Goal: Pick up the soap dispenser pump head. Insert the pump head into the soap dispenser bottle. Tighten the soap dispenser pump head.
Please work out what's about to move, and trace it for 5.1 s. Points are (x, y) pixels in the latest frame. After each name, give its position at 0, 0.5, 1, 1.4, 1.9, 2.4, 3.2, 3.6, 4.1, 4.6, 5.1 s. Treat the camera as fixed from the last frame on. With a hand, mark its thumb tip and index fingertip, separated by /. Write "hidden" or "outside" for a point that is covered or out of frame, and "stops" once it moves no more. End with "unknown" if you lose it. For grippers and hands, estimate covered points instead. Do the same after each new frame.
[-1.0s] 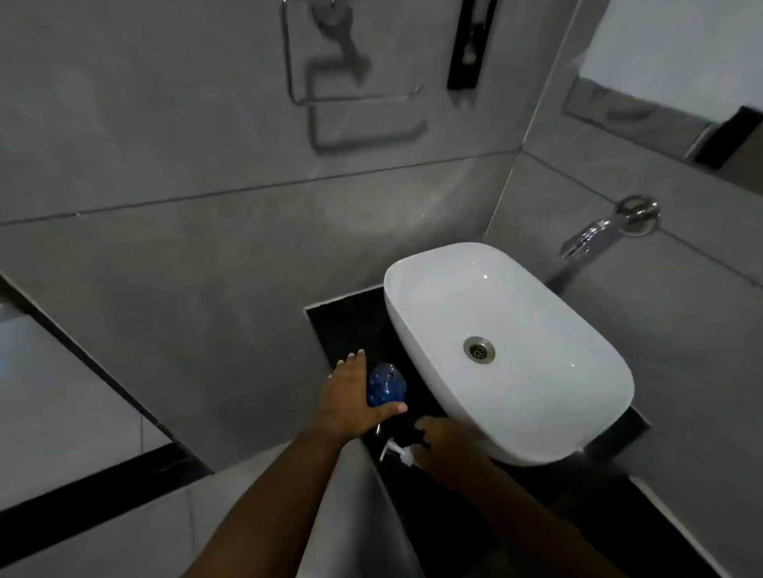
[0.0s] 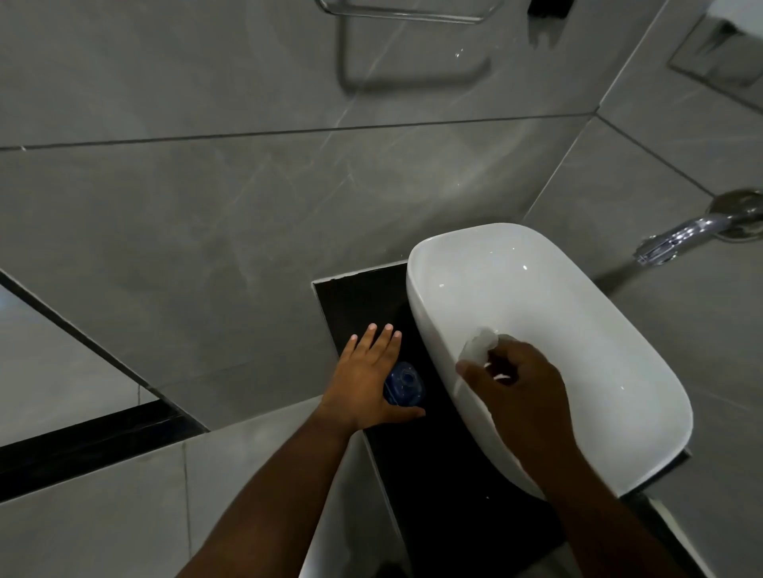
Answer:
white plastic pump head: (479, 347) (448, 347) (425, 361) (412, 370) (409, 370) (408, 375) (410, 365) stops
right hand: (459, 358)/(471, 351) (432, 348)/(443, 338) (412, 369)/(425, 348) (399, 386)/(408, 354) (402, 372)/(404, 353) (413, 372)/(404, 360) (400, 379)/(411, 360) (400, 378)/(404, 349) (397, 382)/(405, 358) (399, 389)/(403, 359) (399, 386)/(405, 348)

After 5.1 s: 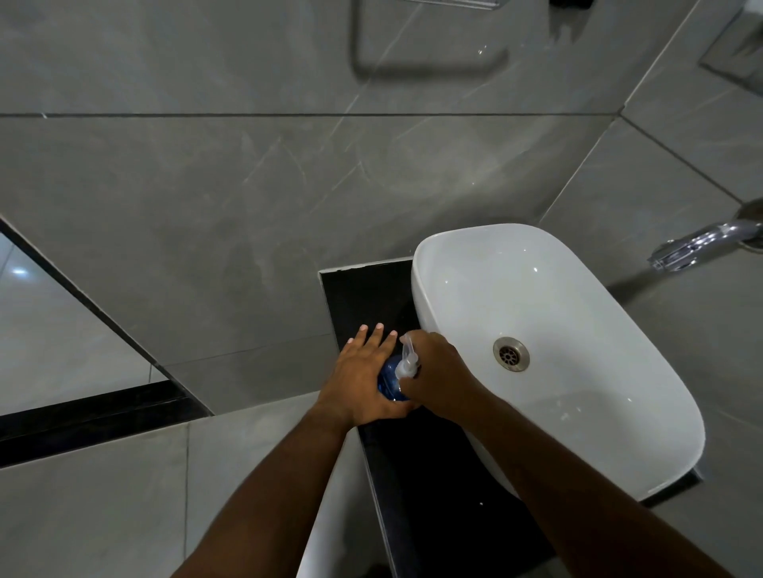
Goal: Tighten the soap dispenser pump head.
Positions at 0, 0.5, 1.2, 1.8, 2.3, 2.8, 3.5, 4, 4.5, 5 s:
blue soap dispenser bottle: (396, 379) (396, 380) (395, 381) (398, 380) (398, 379) (401, 379) (402, 376) (399, 376) (401, 375) (392, 363)
left hand: (415, 402)/(393, 328) (416, 402)/(393, 328) (417, 402)/(393, 329) (420, 401)/(395, 328) (417, 399)/(397, 331) (422, 401)/(394, 331) (422, 400)/(399, 330) (419, 400)/(396, 329) (420, 400)/(396, 327) (406, 383)/(393, 341)
right hand: (394, 378)/(403, 341) (389, 379)/(412, 304) (395, 378)/(401, 354) (395, 378)/(402, 354) (391, 379)/(405, 353) (399, 351)/(424, 363) (413, 361)/(406, 343) (406, 364)/(406, 352) (403, 363)/(402, 341) (394, 362)/(397, 360)

